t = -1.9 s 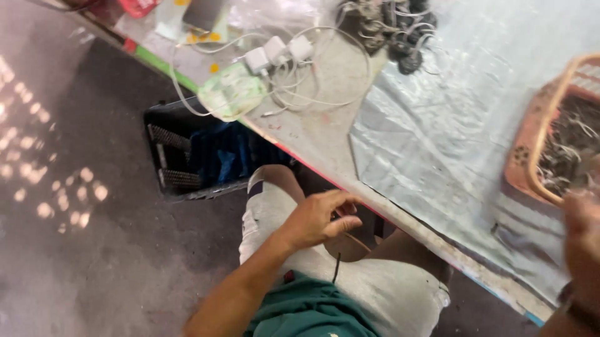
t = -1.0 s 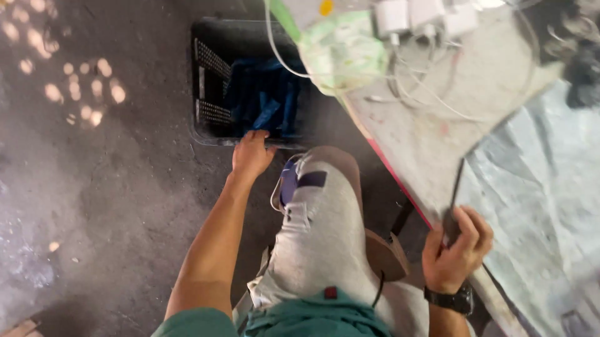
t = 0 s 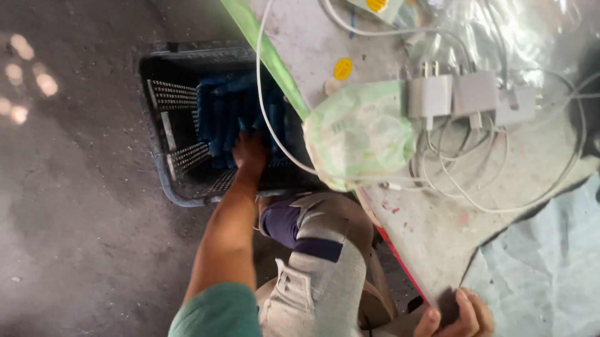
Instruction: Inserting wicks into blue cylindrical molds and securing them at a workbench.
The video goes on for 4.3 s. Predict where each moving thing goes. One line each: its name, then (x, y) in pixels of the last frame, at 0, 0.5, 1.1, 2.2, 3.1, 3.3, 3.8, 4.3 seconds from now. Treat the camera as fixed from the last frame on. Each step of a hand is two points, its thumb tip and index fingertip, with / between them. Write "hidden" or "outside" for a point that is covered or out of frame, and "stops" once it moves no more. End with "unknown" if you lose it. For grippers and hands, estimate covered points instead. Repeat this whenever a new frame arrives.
blue cylindrical mold: (277, 194) (347, 298) outside outside outside outside outside outside
left hand: (264, 146)/(259, 138) (289, 313)/(287, 256) outside outside outside outside outside outside
right hand: (436, 312)/(462, 295) outside outside outside outside outside outside outside

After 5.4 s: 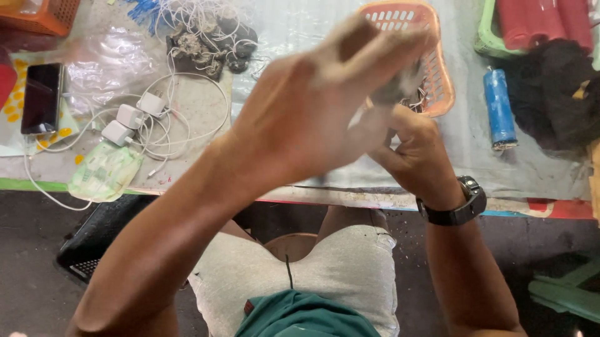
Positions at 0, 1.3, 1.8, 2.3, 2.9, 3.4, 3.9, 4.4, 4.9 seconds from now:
blue cylindrical mold: (328, 170) (328, 170) (328, 170) (340, 151) (351, 133) (392, 134) (379, 139) (362, 153) hidden
round metal base with wick: (394, 88) (328, 121) (330, 131) (338, 136) (393, 111) (424, 109) (406, 122) hidden hidden
left hand: (383, 97)/(421, 38) (319, 136)/(340, 101) (324, 130)/(326, 115) (327, 143)/(323, 131) (324, 139)/(312, 101) (347, 157)/(342, 150) (342, 137)/(337, 140) (364, 150)/(358, 150) (436, 153)/(428, 148)
right hand: (367, 139)/(367, 138) (348, 127)/(348, 99) (344, 136)/(337, 116) (328, 151)/(345, 112) (377, 126)/(398, 107) (425, 122)/(412, 108) (407, 132)/(394, 122) (375, 164)/(372, 151) (424, 163)/(426, 163)

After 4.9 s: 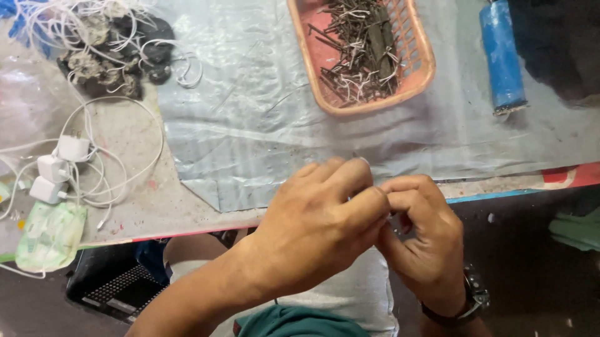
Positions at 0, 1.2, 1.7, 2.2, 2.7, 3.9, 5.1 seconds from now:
blue cylindrical mold: hidden (380, 164) (360, 189) (284, 256) (273, 269) (275, 259) (282, 248)
round metal base with wick: hidden (355, 143) (320, 178) hidden hidden hidden hidden
left hand: (381, 211)/(366, 208) (348, 19)/(348, 21) (342, 88)/(353, 84) (298, 216)/(293, 227) (305, 215)/(303, 229) (311, 206)/(310, 212) (302, 210)/(313, 228)
right hand: (370, 215)/(377, 211) (394, 187)/(399, 188) (393, 178)/(394, 179) (361, 189)/(364, 184) (351, 196)/(356, 192) (341, 197)/(341, 201) (327, 222)/(344, 181)

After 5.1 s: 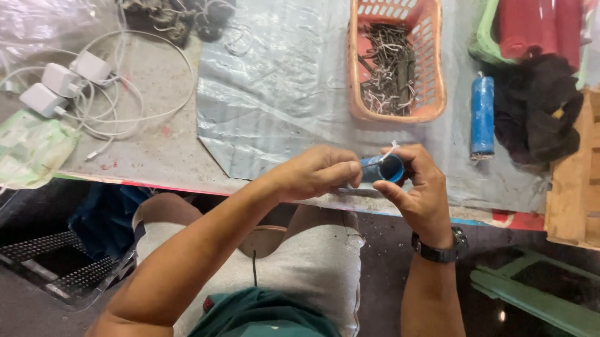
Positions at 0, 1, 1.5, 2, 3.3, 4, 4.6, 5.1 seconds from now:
blue cylindrical mold: (379, 169) (358, 170) (354, 164) (357, 171) (341, 178) (338, 179) (334, 179) (384, 181)
round metal base with wick: hidden (335, 159) (338, 155) (348, 154) (328, 157) (325, 158) (322, 158) (312, 186)
thin metal pin: (373, 164) (367, 172) (364, 178) (360, 183) (344, 188) (338, 191) (337, 192) (455, 169)
left hand: (360, 166)/(358, 187) (357, 181)/(338, 197) (360, 178)/(341, 199) (355, 189)/(341, 205) (336, 187)/(320, 198) (330, 194)/(319, 194) (327, 192)/(320, 193) (320, 209)/(321, 162)
right hand: (371, 184)/(388, 157) (348, 183)/(376, 158) (366, 172)/(366, 170) (362, 192)/(366, 171) (339, 202)/(352, 168) (335, 204)/(349, 169) (328, 204)/(345, 171) (439, 190)/(429, 168)

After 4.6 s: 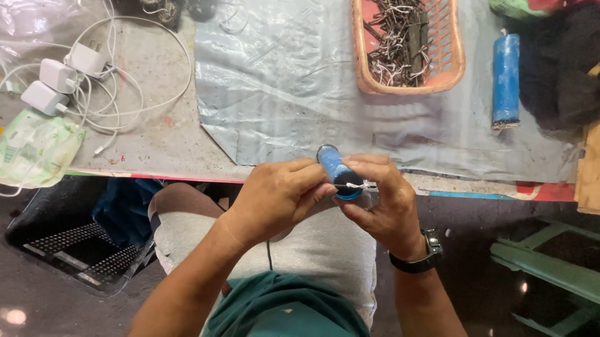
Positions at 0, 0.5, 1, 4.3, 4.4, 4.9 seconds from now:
blue cylindrical mold: (339, 172) (403, 169) (403, 173) hidden hidden hidden
round metal base with wick: (325, 150) (324, 178) (330, 181) hidden hidden hidden
thin metal pin: (343, 185) (474, 152) (468, 156) hidden hidden hidden
blue cylindrical mold: hidden hidden hidden (131, 234) (120, 235) (104, 237)
left hand: (332, 187)/(325, 187) (326, 204)/(324, 153) (340, 201)/(332, 153) (134, 228)/(136, 234) (115, 237)/(124, 242) (98, 257)/(109, 254)
right hand: (335, 199)/(351, 163) (456, 176)/(444, 150) (405, 183)/(403, 154) (311, 207)/(319, 188) (300, 218)/(310, 197) outside

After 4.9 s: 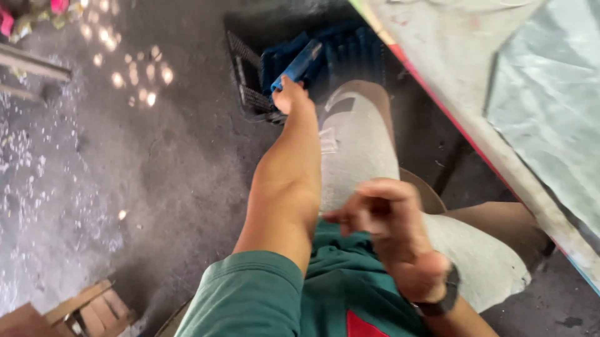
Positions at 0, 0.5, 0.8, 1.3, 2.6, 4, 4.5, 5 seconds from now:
blue cylindrical mold: (296, 66) (302, 80) (299, 73) outside outside outside stops
left hand: (283, 76)/(284, 82) (288, 85)/(286, 91) (278, 85)/(271, 84) outside outside outside outside unknown
right hand: (445, 266)/(367, 195) (467, 333)/(360, 221) outside/(481, 221) outside outside outside outside outside

